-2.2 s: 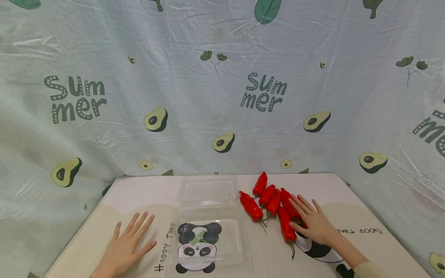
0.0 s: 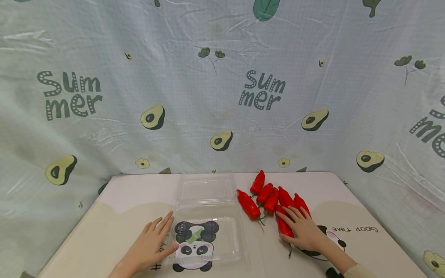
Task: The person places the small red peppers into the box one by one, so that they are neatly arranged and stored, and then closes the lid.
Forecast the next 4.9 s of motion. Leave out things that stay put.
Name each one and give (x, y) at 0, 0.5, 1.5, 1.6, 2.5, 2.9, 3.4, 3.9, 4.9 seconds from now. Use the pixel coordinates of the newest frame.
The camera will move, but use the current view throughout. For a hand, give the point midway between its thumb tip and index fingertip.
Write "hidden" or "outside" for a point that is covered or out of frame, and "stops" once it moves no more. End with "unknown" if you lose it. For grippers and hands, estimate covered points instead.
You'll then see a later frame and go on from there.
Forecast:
small red pepper: (284, 224) (284, 224) (284, 221) (284, 221) (285, 222) (287, 217) (287, 206) (280, 206) (264, 205)
right hand: (274, 224) (273, 226) (276, 219) (277, 219) (283, 222) (286, 218) (286, 208) (277, 206) (261, 206)

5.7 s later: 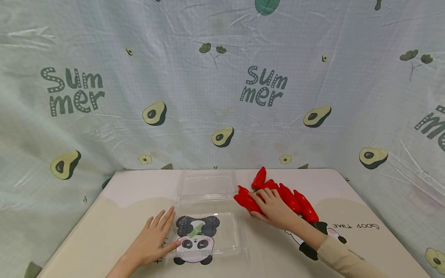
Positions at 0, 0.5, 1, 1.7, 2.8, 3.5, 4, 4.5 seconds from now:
small red pepper: (249, 203) (242, 206) (234, 209) (220, 215) (207, 218) stops
right hand: (247, 205) (240, 207) (232, 210) (217, 216) (203, 218) (198, 219) (201, 221) (208, 221)

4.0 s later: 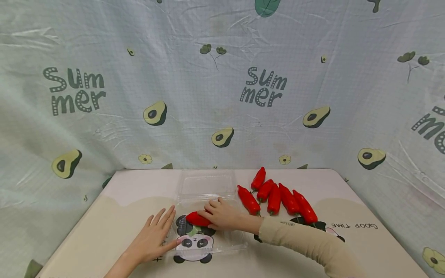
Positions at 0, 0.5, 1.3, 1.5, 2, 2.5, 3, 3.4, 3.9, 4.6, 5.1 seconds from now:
right hand: (200, 220) (207, 220) (213, 219) (212, 219) (208, 217) (205, 218) (206, 217) (213, 213) (224, 212) (234, 211) (244, 208)

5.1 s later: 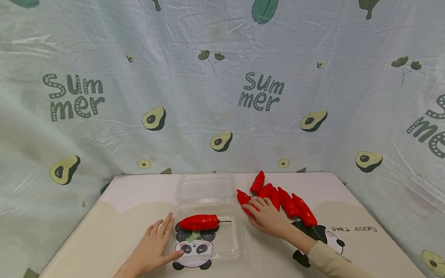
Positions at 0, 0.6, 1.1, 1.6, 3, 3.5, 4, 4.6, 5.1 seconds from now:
small red pepper: (245, 202) (245, 202) (245, 202) (246, 203) (245, 203) (246, 203) (248, 200) (254, 196) (254, 195)
right hand: (243, 213) (250, 209) (247, 208) (243, 208) (243, 208) (247, 206) (248, 204) (254, 201) (254, 200)

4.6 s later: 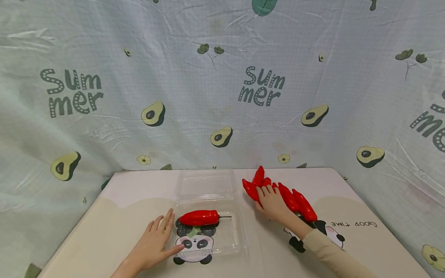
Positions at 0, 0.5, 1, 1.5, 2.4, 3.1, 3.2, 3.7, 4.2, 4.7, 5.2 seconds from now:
small red pepper: (252, 192) (254, 192) (249, 194) (244, 199) (235, 204) (227, 210) (226, 211) (220, 216) (211, 221) (205, 225) (201, 226)
right hand: (254, 197) (254, 196) (250, 198) (246, 201) (237, 208) (229, 213) (228, 214) (222, 218) (215, 224) (209, 228) (204, 229)

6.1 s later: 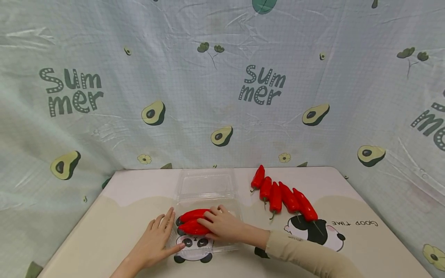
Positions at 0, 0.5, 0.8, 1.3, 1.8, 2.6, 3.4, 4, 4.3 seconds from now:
right hand: (199, 230) (198, 232) (198, 233) (199, 232) (202, 231) (204, 233) (203, 231) (205, 228) (212, 223)

